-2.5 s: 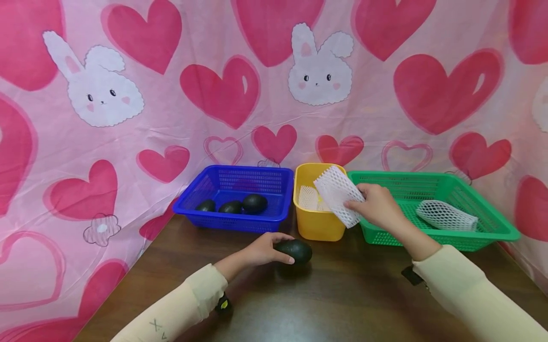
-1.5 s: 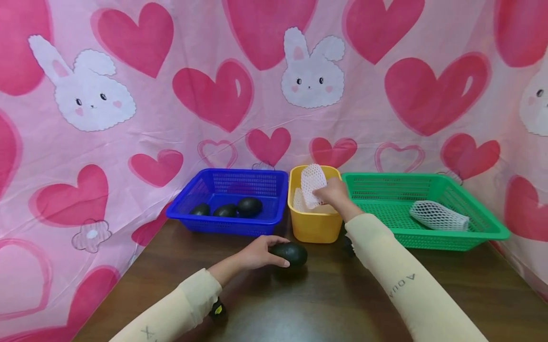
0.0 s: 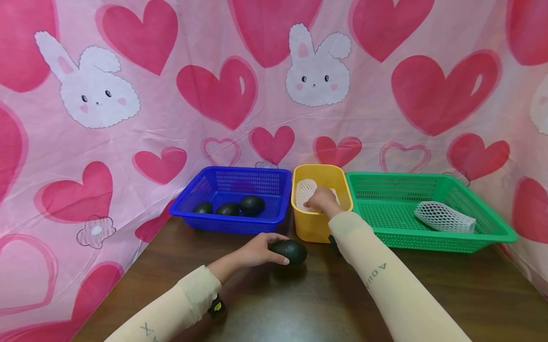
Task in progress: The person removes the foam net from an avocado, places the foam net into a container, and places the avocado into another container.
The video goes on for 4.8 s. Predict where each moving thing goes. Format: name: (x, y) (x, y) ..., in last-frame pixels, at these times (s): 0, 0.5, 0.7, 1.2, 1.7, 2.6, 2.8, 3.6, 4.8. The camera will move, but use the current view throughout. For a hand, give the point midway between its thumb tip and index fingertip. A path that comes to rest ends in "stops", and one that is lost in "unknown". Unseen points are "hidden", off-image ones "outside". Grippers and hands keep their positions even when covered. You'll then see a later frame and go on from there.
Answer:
dark green avocado: (289, 252) (287, 252) (287, 251) (286, 251) (283, 245) (259, 208) (251, 201) (238, 192) (244, 206)
left hand: (289, 253) (288, 253) (288, 253) (287, 252) (283, 246) (258, 208) (250, 198) (237, 191) (251, 208)
right hand: (309, 204) (309, 201) (311, 200) (316, 199) (322, 197) (315, 190) (308, 195) (280, 230) (278, 222)

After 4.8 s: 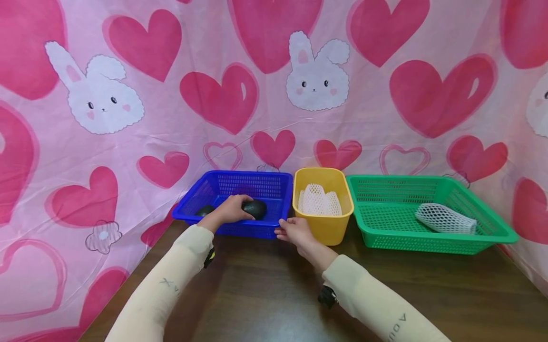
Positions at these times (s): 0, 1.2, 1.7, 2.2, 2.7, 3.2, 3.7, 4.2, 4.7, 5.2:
left hand: (253, 211) (253, 217) (250, 218) (246, 219) (247, 217) (248, 212) (248, 204) (254, 196) (276, 194) (307, 205)
right hand: (280, 224) (279, 224) (280, 224) (279, 225) (279, 225) (280, 227) (286, 226) (309, 209) (345, 194) (379, 184)

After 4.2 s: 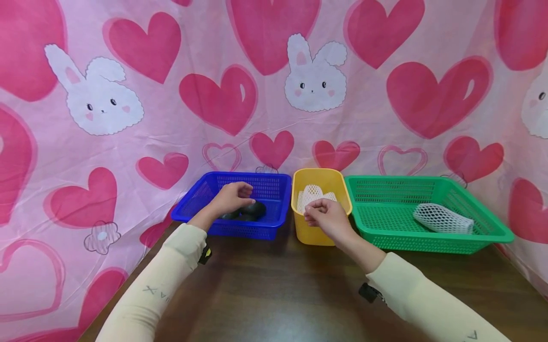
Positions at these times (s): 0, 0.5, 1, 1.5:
left hand: (253, 197) (274, 195) (305, 206) (334, 221)
right hand: (307, 209) (343, 194) (377, 184) (402, 182)

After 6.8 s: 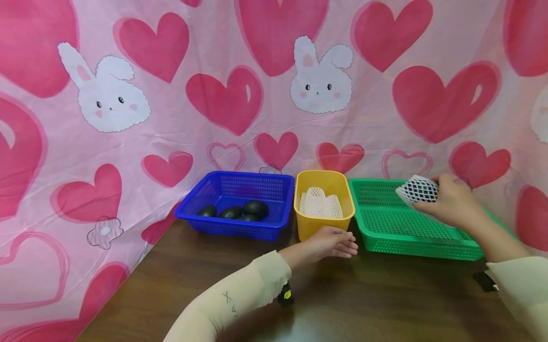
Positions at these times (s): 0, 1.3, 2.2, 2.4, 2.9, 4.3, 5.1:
dark green avocado: (423, 193) (365, 226) (330, 257) (327, 259) (322, 264) stops
white foam net: (421, 193) (362, 226) (328, 257) (325, 259) (320, 265) stops
left hand: (357, 240) (317, 237) (303, 250) (303, 256) (306, 260) (311, 261) (316, 267)
right hand: (426, 195) (364, 228) (329, 260) (325, 264) (320, 269) (327, 270) (327, 271)

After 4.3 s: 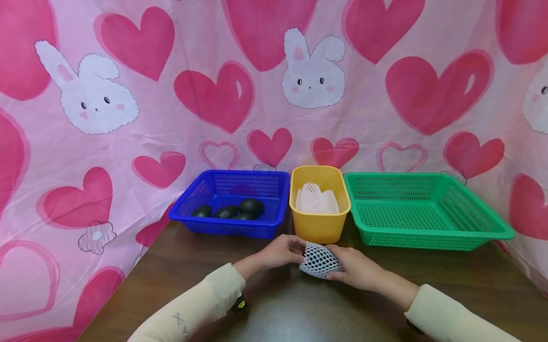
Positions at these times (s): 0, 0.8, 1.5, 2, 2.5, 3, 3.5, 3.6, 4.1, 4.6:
dark green avocado: (319, 260) (317, 259) (312, 260) (310, 259) (304, 259) (299, 256) (297, 255) (297, 254) (294, 253) (292, 253)
white foam net: (320, 261) (321, 261) (322, 263) (322, 263) (325, 263) (335, 258) (346, 244) (346, 241) (344, 220) (339, 193)
left hand: (308, 257) (313, 263) (309, 261) (306, 260) (303, 260) (297, 257) (294, 255) (293, 255) (291, 255) (289, 254)
right hand: (324, 266) (324, 267) (329, 270) (329, 270) (335, 270) (346, 265) (354, 250) (355, 248) (352, 226) (347, 198)

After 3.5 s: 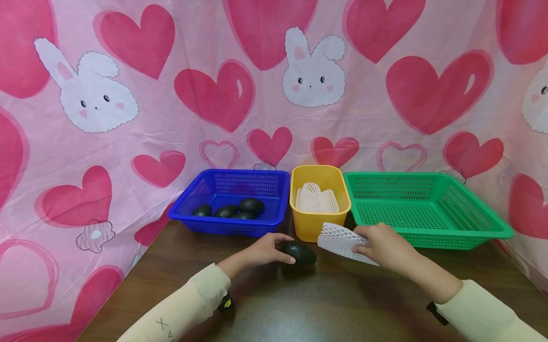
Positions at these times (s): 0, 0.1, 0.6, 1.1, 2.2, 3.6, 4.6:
dark green avocado: (297, 254) (297, 254) (294, 252) (292, 252) (292, 252) (290, 251) (284, 242)
white foam net: (346, 243) (347, 240) (343, 220) (338, 193) (328, 182) (319, 191) (327, 191)
left hand: (294, 254) (294, 255) (291, 254) (289, 253) (289, 254) (288, 253) (281, 242)
right hand: (354, 249) (355, 247) (352, 226) (347, 198) (336, 187) (317, 200) (325, 193)

